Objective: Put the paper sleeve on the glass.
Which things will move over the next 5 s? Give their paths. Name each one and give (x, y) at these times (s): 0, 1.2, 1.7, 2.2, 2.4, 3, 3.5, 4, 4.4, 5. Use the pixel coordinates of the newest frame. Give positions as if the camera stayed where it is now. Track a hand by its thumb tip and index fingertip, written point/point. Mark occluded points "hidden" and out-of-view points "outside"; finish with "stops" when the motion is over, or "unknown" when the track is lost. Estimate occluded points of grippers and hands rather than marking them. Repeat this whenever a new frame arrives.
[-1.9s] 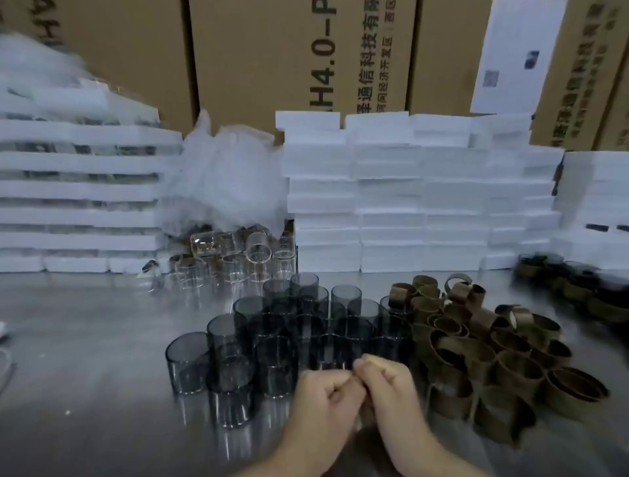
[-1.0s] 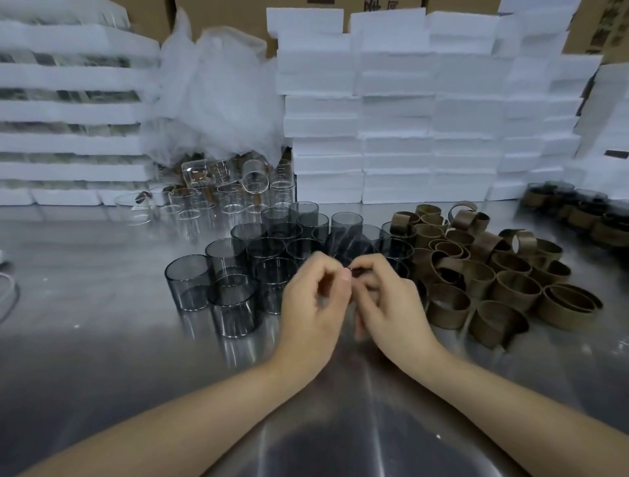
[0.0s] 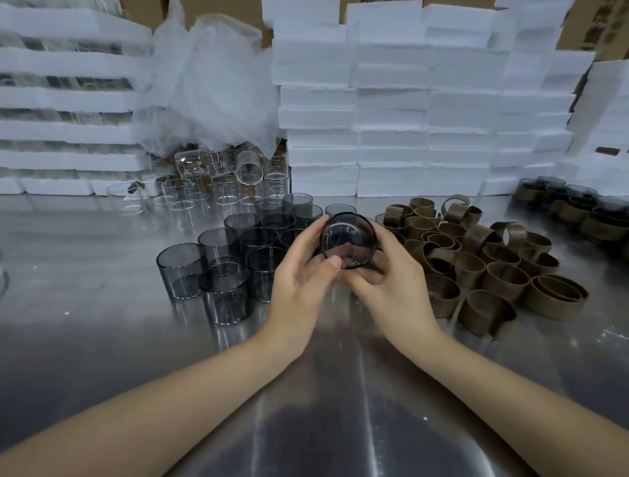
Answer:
smoky gray glass: (348, 241) (333, 278) (335, 260) (342, 256) (343, 257) (334, 261) (338, 262) (335, 267) (322, 267) (329, 269)
left hand: (337, 256)/(329, 217) (338, 257)/(327, 238) (363, 282)/(322, 217) (355, 275)/(335, 220) (340, 253)/(339, 223) (365, 269)/(326, 206) (352, 261)/(347, 236) (329, 243)/(342, 242) (344, 247)/(339, 242) (379, 292)/(391, 242)
right hand: (338, 269)/(349, 221) (343, 290)/(325, 247) (326, 290)/(340, 247) (322, 286)/(345, 242) (320, 292)/(345, 244) (358, 239)/(315, 263) (353, 243)/(324, 280) (343, 251)/(318, 280) (344, 242)/(309, 281) (352, 282)/(346, 256)

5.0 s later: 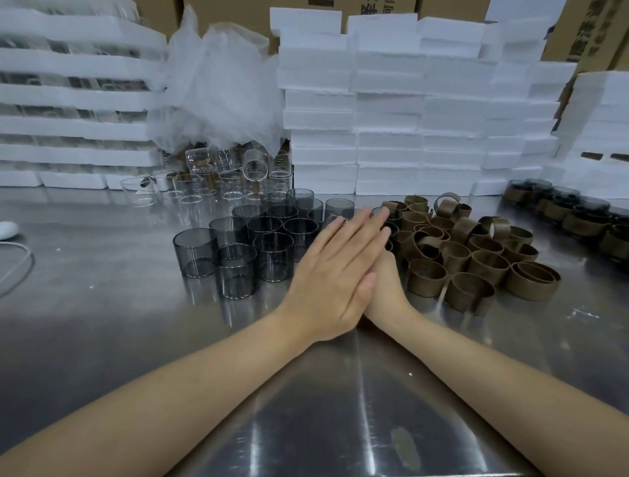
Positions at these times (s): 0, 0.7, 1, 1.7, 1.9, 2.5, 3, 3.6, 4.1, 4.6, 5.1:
smoky gray glass: (328, 249) (335, 251) (335, 242) (322, 233) (336, 242) (327, 243) (335, 247) (331, 246) (333, 235) (339, 237) (340, 238)
brown paper sleeve: (426, 277) (426, 277) (426, 277) (426, 277) (426, 277) (426, 277) (402, 246) (367, 201) (353, 221) (339, 233) (341, 239)
left hand: (371, 264)/(383, 222) (357, 255)/(317, 188) (364, 258)/(324, 212) (337, 233)/(325, 233) (346, 234)/(336, 239) (325, 228)/(332, 228) (318, 218)/(337, 218) (344, 241)/(338, 223) (327, 241)/(322, 209) (342, 243)/(334, 216) (337, 241)/(331, 217)
right hand: (349, 263)/(344, 240) (333, 276)/(339, 253) (325, 276)/(342, 248) (319, 270)/(345, 199) (325, 278)/(334, 214) (339, 270)/(349, 204) (400, 260)/(411, 260) (357, 219)/(372, 221) (343, 242)/(366, 184) (338, 254)/(343, 199) (358, 229)/(358, 214)

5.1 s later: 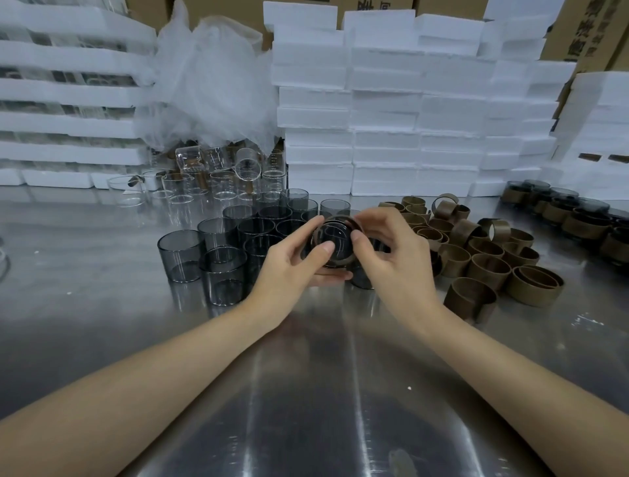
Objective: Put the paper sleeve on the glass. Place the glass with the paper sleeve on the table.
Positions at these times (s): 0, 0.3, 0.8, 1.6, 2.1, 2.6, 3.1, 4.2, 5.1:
smoky gray glass: (335, 242) (333, 245) (334, 252) (322, 238) (332, 238) (340, 234) (334, 237) (348, 206) (344, 194)
brown paper sleeve: (336, 243) (334, 246) (334, 253) (323, 240) (332, 240) (340, 239) (334, 236) (348, 210) (344, 198)
left hand: (331, 245)/(326, 219) (327, 251)/(337, 229) (318, 259)/(327, 224) (302, 232)/(315, 204) (318, 217)/(331, 217) (312, 222)/(331, 229) (346, 269)/(322, 208) (353, 223)/(340, 170) (333, 192)/(337, 178)
right hand: (353, 232)/(354, 216) (353, 231)/(347, 222) (357, 236)/(348, 220) (337, 237)/(328, 215) (350, 236)/(339, 212) (369, 226)/(333, 210) (349, 263)/(350, 217) (367, 212)/(363, 187) (359, 195)/(353, 181)

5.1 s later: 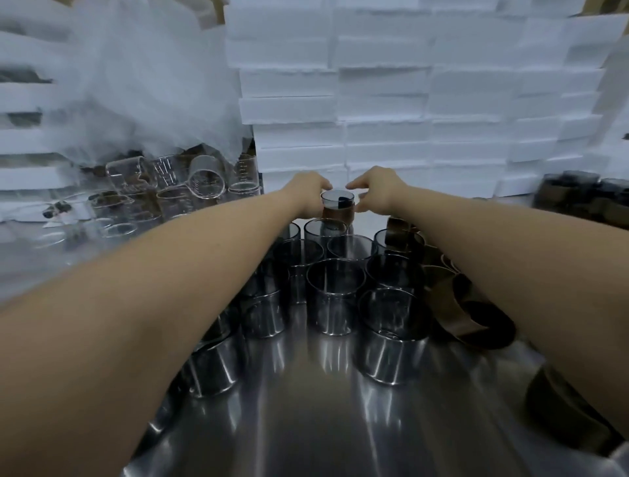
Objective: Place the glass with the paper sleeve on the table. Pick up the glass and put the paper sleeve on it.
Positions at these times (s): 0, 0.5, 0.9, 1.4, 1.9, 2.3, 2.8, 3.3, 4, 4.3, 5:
smoky gray glass: (391, 334) (391, 334) (391, 334) (350, 309) (340, 289) (346, 295) (343, 319) (316, 353) (350, 311) (350, 311) (332, 332)
left hand: (323, 206)/(327, 187) (335, 241)/(365, 224) (331, 360)/(328, 289) (320, 343)/(310, 275) (316, 306)/(311, 262) (310, 299)/(308, 261) (309, 294)/(337, 300) (352, 315)/(329, 305) (353, 347)/(352, 305) (323, 313)/(323, 280) (388, 374)/(300, 236)
right hand: (358, 208)/(349, 190) (363, 264)/(368, 237) (339, 333)/(348, 271) (331, 310)/(333, 268) (318, 327)/(343, 217) (305, 332)/(331, 249) (322, 358)/(320, 272) (318, 366)/(291, 287) (328, 360)/(333, 280) (334, 352)/(335, 278) (351, 247)/(270, 325)

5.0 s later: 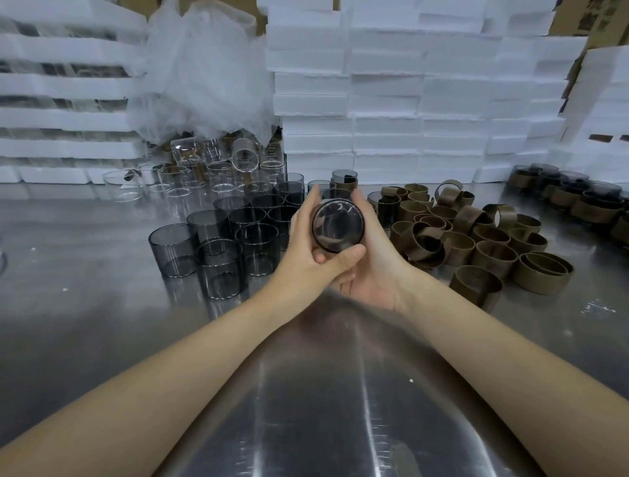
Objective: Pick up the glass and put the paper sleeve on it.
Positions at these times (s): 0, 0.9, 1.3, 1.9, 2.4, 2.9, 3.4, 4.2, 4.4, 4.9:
smoky gray glass: (337, 225) (331, 231) (324, 233) (334, 229) (324, 239) (350, 233) (332, 242) (325, 227) (301, 232) (330, 231)
left hand: (362, 249)/(322, 185) (303, 200)/(334, 195) (351, 239)/(335, 206) (332, 222)/(340, 208) (307, 200)/(331, 210) (333, 239)/(356, 215) (347, 243)/(300, 186) (310, 208)/(328, 214) (310, 211)/(315, 211) (324, 209)/(330, 218)
right hand: (349, 189)/(305, 229) (337, 206)/(330, 250) (331, 208)/(313, 249) (336, 209)/(326, 250) (332, 208)/(312, 258) (327, 249)/(332, 228) (327, 262)/(335, 246) (340, 250)/(345, 187) (312, 251)/(318, 185) (302, 261)/(345, 182)

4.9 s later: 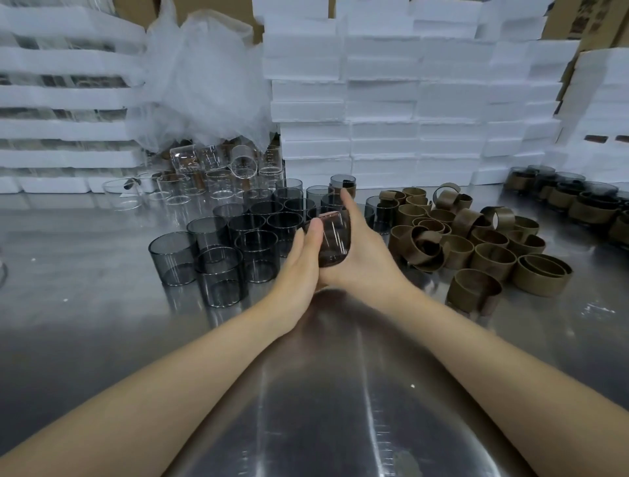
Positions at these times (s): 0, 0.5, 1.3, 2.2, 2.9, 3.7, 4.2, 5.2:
smoky gray glass: (329, 237) (334, 236) (331, 241) (317, 246) (332, 247) (330, 254) (334, 254) (335, 251)
brown paper sleeve: (427, 243) (427, 243) (427, 243) (427, 243) (427, 243) (407, 234) (365, 212) (343, 238)
left hand: (323, 215)/(329, 223) (341, 242)/(343, 232) (350, 251)/(332, 251) (324, 224)/(325, 221) (346, 242)/(329, 208) (323, 239)/(336, 223) (328, 247)/(337, 225) (326, 223)/(338, 230)
right hand: (302, 267)/(343, 188) (320, 270)/(332, 201) (325, 252)/(334, 224) (310, 281)/(312, 222) (322, 276)/(334, 205) (396, 239)/(399, 238) (365, 216)/(374, 219) (349, 216)/(335, 202)

